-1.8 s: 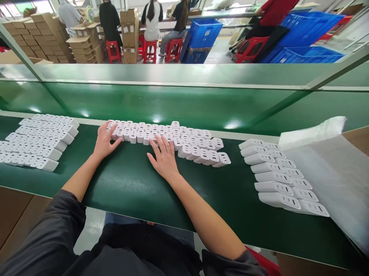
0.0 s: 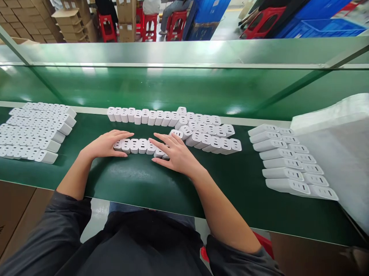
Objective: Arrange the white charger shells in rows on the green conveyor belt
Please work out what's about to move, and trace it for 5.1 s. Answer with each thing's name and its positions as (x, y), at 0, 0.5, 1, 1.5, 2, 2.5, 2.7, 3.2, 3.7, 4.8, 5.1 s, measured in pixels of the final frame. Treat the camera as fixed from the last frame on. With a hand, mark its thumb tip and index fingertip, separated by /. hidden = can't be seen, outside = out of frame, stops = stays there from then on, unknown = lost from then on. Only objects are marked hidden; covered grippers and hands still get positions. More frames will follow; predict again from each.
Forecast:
row of white charger shells: (141, 146) (144, 154) (137, 154) (128, 156) (137, 157) (140, 158) stops
left hand: (128, 155)/(134, 135) (134, 161)/(139, 146) (122, 165)/(130, 140) (110, 161)/(121, 144) (127, 166)/(135, 144) (140, 164)/(143, 152) (139, 163)/(142, 152) (140, 165)/(144, 151) (147, 170)/(150, 152) (149, 166)/(151, 153) (148, 170)/(152, 151)
right hand: (154, 156)/(150, 140) (157, 160)/(153, 151) (143, 161)/(146, 150) (147, 166)/(134, 160) (149, 160)/(142, 160) (154, 164)/(153, 153) (160, 166)/(157, 150) (171, 161)/(169, 154) (162, 167)/(156, 151) (157, 171)/(155, 154) (154, 171)/(154, 153)

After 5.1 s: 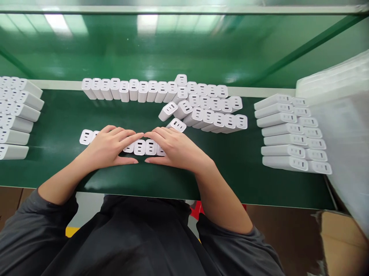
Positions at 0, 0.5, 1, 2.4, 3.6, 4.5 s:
row of white charger shells: (129, 147) (124, 144) (122, 143) (120, 142) (130, 141) (130, 141)
white charger shell: hidden hidden hidden hidden (126, 164) (298, 180)
left hand: (138, 160)/(141, 135) (112, 123)/(115, 121) (110, 123)/(112, 124) (99, 129)/(101, 132) (135, 179)/(135, 148) (128, 149)/(138, 136)
right hand: (145, 159)/(145, 138) (136, 161)/(131, 144) (136, 159)/(130, 146) (136, 158)/(130, 145) (129, 167)/(124, 146) (278, 180)/(313, 173)

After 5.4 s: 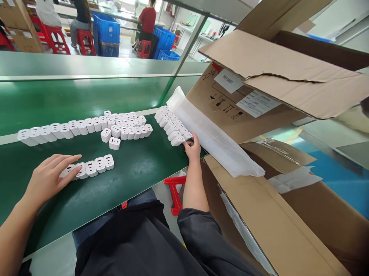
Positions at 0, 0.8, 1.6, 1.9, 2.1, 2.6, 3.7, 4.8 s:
row of white charger shells: (86, 169) (86, 169) (91, 169) (93, 171) (94, 171) (94, 173) (91, 173) (69, 191)
white charger shell: (188, 138) (183, 142) (176, 141) (176, 141) (176, 141) (176, 141) (176, 141) hidden
left hand: (78, 169)/(84, 155) (78, 168)/(79, 157) (83, 180)/(82, 160) (85, 178)/(84, 162) (85, 177)/(84, 163) (87, 179)/(85, 164) (62, 182)/(63, 159) (45, 214)/(37, 199)
right hand: (184, 140)/(192, 133) (177, 142)/(179, 134) (105, 175)/(90, 157) (102, 175)/(91, 159) (102, 174)/(91, 159) (102, 174)/(91, 159) (104, 173)/(97, 160) (70, 198)/(62, 187)

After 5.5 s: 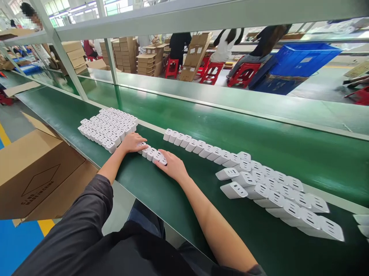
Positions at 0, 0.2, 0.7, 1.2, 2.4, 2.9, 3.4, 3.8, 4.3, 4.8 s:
row of white charger shells: (149, 153) (146, 150) (142, 148) (141, 146) (136, 143) (125, 137) (122, 136) hidden hidden hidden
left hand: (147, 146)/(146, 142) (144, 141)/(144, 138) (133, 132)/(135, 130) (125, 134)/(125, 134) (117, 134)/(122, 131) (116, 134)/(120, 129) (116, 134)/(120, 128) (117, 133)/(120, 128) (113, 133)/(117, 125) (111, 130)/(115, 123)
right hand: (156, 161)/(158, 151) (152, 157)/(153, 147) (151, 156)/(152, 146) (151, 155)/(153, 146) (146, 153)/(147, 144) (131, 145)/(135, 136) (129, 144)/(133, 134) (130, 146)/(129, 133) (133, 148)/(127, 136) (132, 148)/(125, 141)

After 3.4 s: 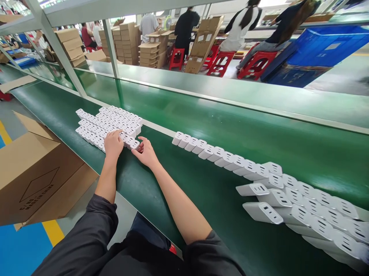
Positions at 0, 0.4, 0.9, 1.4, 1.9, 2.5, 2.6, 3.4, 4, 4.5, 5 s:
row of white charger shells: (204, 149) (204, 149) (204, 149) (204, 149) (204, 149) (212, 148) (205, 145) (202, 200) (212, 207) stops
left hand: (117, 137)/(122, 130) (118, 137)/(122, 130) (115, 136)/(119, 127) (112, 133)/(116, 125) (141, 137)/(140, 128) (195, 146)/(202, 128) (196, 147)/(201, 133) (200, 208)/(205, 190) (187, 210)/(215, 185) (185, 199)/(215, 185) (188, 210)/(217, 190)
right hand: (133, 150)/(137, 137) (134, 152)/(133, 136) (137, 154)/(131, 140) (136, 153)/(128, 145) (170, 192)/(162, 182) (211, 164)/(214, 145) (203, 153)/(207, 136) (212, 216)/(209, 196) (235, 235)/(240, 211) stops

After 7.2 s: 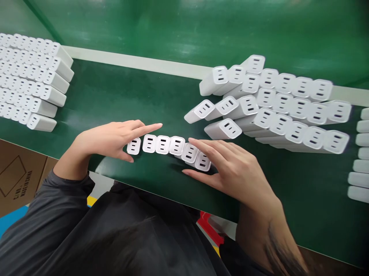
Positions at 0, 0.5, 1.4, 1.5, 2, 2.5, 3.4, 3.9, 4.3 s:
row of white charger shells: (165, 145) (164, 145) (177, 144) (178, 144) (180, 145) (178, 146) (182, 151) (177, 152) (177, 152)
left hand: (136, 158)/(160, 125) (149, 155)/(166, 129) (152, 151)/(166, 125) (152, 152)/(166, 126) (160, 162)/(183, 145) (170, 176)/(191, 162) (191, 165)/(211, 149) (184, 164)/(203, 147) (184, 167)/(202, 149)
right hand: (186, 164)/(188, 138) (186, 165)/(190, 140) (220, 170)/(210, 143) (217, 172)/(209, 143) (209, 173)/(218, 147) (212, 164)/(220, 143) (207, 185)/(213, 139) (226, 179)/(209, 150) (214, 192)/(206, 147)

